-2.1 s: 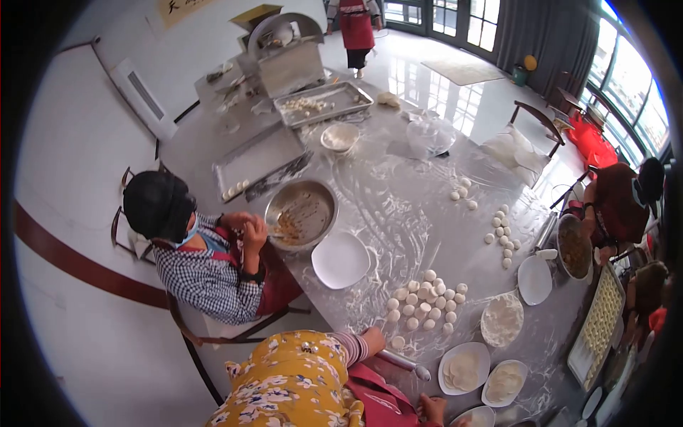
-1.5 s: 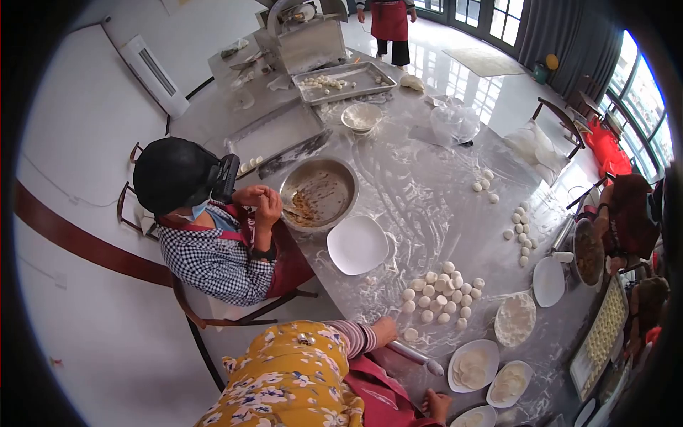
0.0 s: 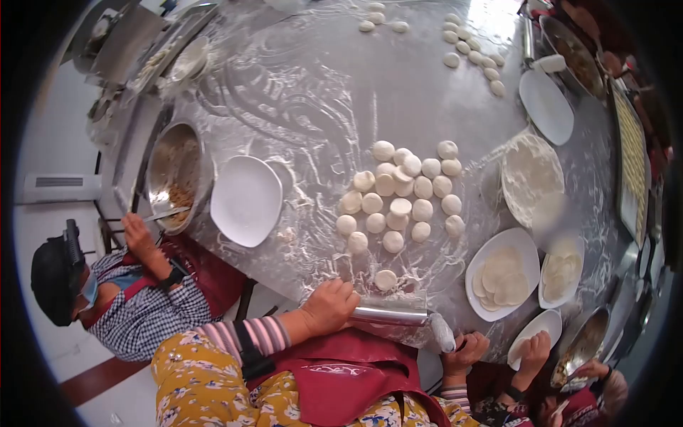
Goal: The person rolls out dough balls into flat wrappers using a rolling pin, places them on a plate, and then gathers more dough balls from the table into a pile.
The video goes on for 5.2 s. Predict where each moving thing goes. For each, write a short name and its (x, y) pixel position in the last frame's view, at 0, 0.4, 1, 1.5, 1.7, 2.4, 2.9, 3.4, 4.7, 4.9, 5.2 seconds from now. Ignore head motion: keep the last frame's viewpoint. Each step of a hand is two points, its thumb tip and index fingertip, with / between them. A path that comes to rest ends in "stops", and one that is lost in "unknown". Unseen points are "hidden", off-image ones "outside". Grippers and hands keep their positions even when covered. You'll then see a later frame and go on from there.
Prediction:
steel rolling pin with handle: (386, 315) (385, 319) (373, 329) (380, 297) (379, 298) (374, 319) (374, 319) (373, 320) (372, 324) (376, 317) (370, 328)
white dough piece: (385, 281) (385, 281) (390, 281) (390, 282) (390, 283) (390, 284) (389, 282) (392, 282) (395, 273) (394, 269) (395, 262)
left hand: (353, 321)/(351, 304) (358, 325)/(351, 308) (384, 294)/(385, 283) (380, 291)/(376, 283) (382, 285)/(380, 279) (382, 295)/(380, 288) (383, 291)/(381, 283) (385, 294)/(384, 288) (386, 291)/(383, 285) (388, 293)/(384, 285) (392, 290)/(383, 284)
right hand: (463, 335)/(468, 338) (461, 344)/(464, 348) (430, 349)/(460, 344) (449, 285)/(457, 290) (444, 283)/(454, 288) (442, 323)/(451, 329) (443, 319)/(452, 326) (441, 325)/(452, 330) (441, 327)/(452, 331) (447, 307)/(459, 313) (440, 331)/(450, 337)

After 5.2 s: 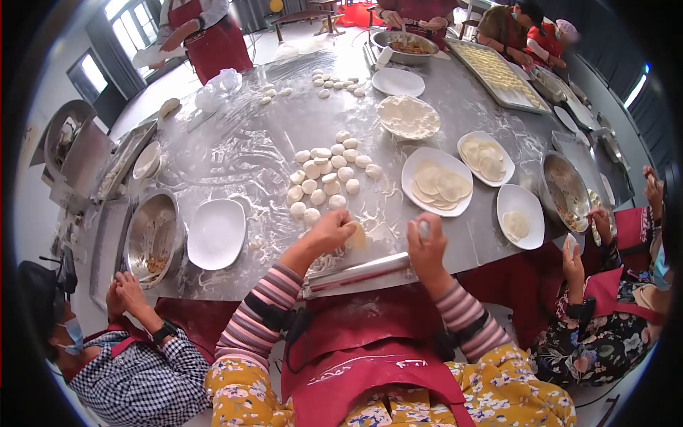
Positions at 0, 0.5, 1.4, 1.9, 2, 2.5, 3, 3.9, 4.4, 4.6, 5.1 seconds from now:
steel rolling pin with handle: (359, 272) (355, 277) (359, 277) (359, 276) (358, 277) (363, 266) (357, 259) (357, 265) (360, 271) (354, 251) (357, 252)
white dough piece: (355, 236) (325, 198) (271, 130) (271, 130) (271, 130) (271, 130) (271, 130) (271, 130) (271, 130) hidden hidden
white dough piece: (312, 217) (312, 217) (312, 217) (335, 235) (340, 239) hidden hidden (354, 252) (361, 252) (362, 248) (364, 237)
left hand: (356, 233)/(348, 236) (267, 208)/(278, 233) (313, 229)/(308, 220) (325, 232)/(320, 223) (342, 234)/(336, 224) (360, 251)/(357, 245) (359, 246)/(354, 240) (347, 247)/(345, 245) (352, 246)/(350, 246) (354, 237)/(351, 234) (359, 236)/(353, 237)
right hand: (410, 224)/(420, 219) (415, 229)/(424, 225) (416, 233)/(424, 229) (415, 230)/(424, 226) (415, 231)/(424, 228) (403, 215)/(412, 213) (398, 201)/(406, 198) (403, 208)/(412, 205) (407, 223)/(419, 217) (386, 191)/(396, 184) (388, 192)/(398, 186)

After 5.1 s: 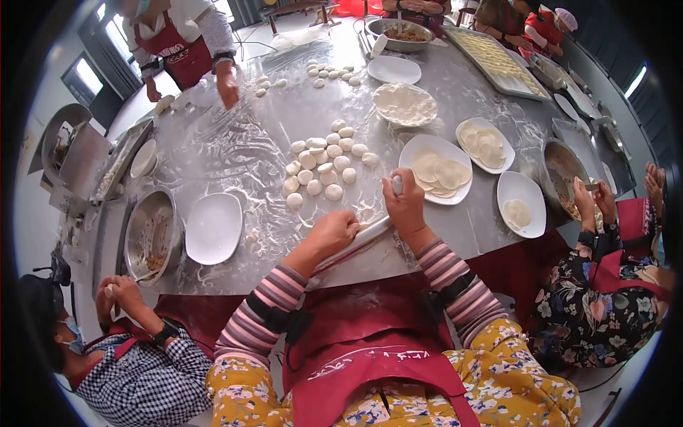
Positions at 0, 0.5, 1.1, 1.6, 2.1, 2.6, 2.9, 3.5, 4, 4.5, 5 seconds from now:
steel rolling pin with handle: (354, 242) (355, 242) (356, 240) (357, 239) (355, 240) (356, 266) (356, 267) (355, 269) (352, 239) stops
white dough piece: (362, 226) (358, 226) (365, 220) (363, 222) (360, 224) (283, 206) (207, 228) stops
left hand: (357, 226)/(350, 226) (360, 223)/(351, 224) (363, 223)/(356, 222) (364, 221)/(357, 221) (358, 224)/(354, 223) (270, 207)/(272, 193) (204, 229)/(186, 221) (306, 203)/(297, 199) (353, 222)/(348, 221) (352, 226)/(347, 225) (353, 227)/(350, 227)
right hand: (385, 181)/(395, 173) (384, 178)/(395, 171) (386, 180)/(396, 173) (387, 179)/(396, 174) (386, 179)/(395, 174) (413, 221)/(422, 220) (415, 219)/(423, 219) (416, 226)/(424, 225) (378, 176)/(387, 170) (386, 180)/(395, 174) (386, 180)/(396, 174)

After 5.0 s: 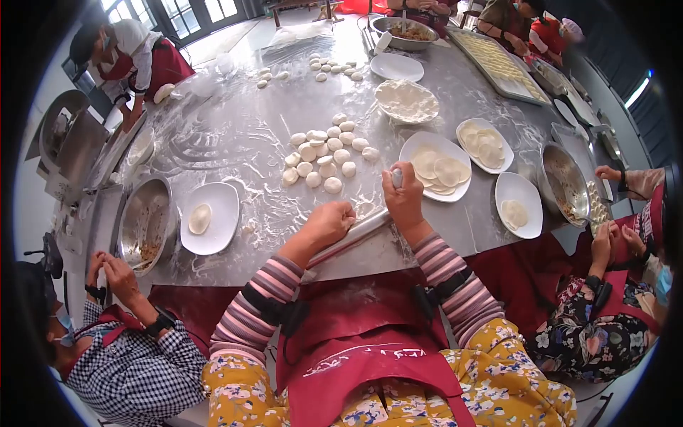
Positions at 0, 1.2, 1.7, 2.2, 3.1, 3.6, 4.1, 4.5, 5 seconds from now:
steel rolling pin with handle: (352, 236) (355, 257) (355, 259) (357, 242) (355, 238) (354, 262) (355, 259) stops
white dough piece: hidden (359, 232) (362, 233) (368, 224) (291, 203) (242, 190) (210, 220) stops
white dough piece: (333, 186) (333, 186) (333, 186) (333, 186) (333, 186) (333, 186) (333, 186) (343, 205) (357, 231)
left hand: (351, 221)/(348, 220) (352, 225)/(348, 223) (356, 221)/(354, 218) (360, 220)/(358, 218) (359, 224)/(357, 223) (226, 186)/(227, 178) (323, 186)/(324, 179) (341, 216)/(337, 205) (350, 228)/(347, 229)
right hand: (386, 174)/(396, 169) (406, 206)/(417, 202) (411, 218)/(422, 215) (398, 187)/(408, 182) (396, 183)/(406, 178) (414, 217)/(422, 215) (410, 216)/(422, 213) (411, 214)/(420, 211) (409, 201)/(418, 200)

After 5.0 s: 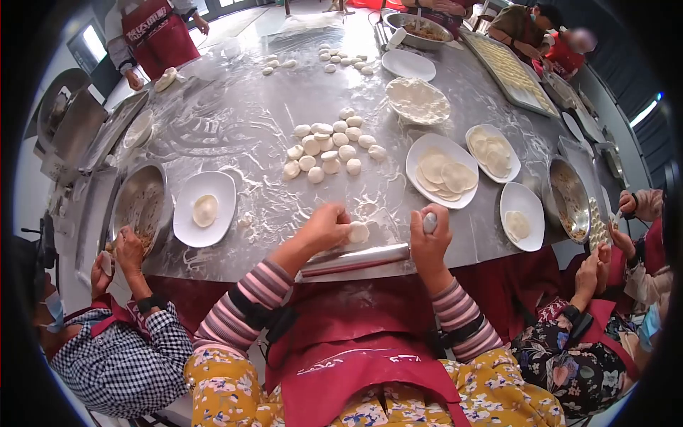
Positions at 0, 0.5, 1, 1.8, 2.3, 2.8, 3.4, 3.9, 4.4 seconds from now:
steel rolling pin with handle: (355, 259) (355, 261) (355, 261) (353, 237) (357, 237) (359, 239) (355, 242) (352, 263) (351, 264)
white dough piece: (357, 232) (355, 232) (356, 235) (360, 226) (363, 220) (363, 223) (308, 206) (247, 186) (206, 201)
left hand: (351, 228)/(348, 229) (347, 228)/(344, 223) (347, 230)/(345, 226) (357, 220)/(353, 219) (359, 221)/(356, 219) (358, 225)/(356, 222) (356, 225)/(353, 224) (237, 177)/(239, 170) (247, 193)/(246, 189)
right hand: (415, 206)/(425, 205) (415, 217)/(426, 212) (413, 216)/(426, 212) (394, 177)/(405, 173) (394, 177)/(405, 172) (398, 182)/(409, 177) (400, 188)/(409, 184) (419, 220)/(428, 218) (417, 219)/(427, 216)

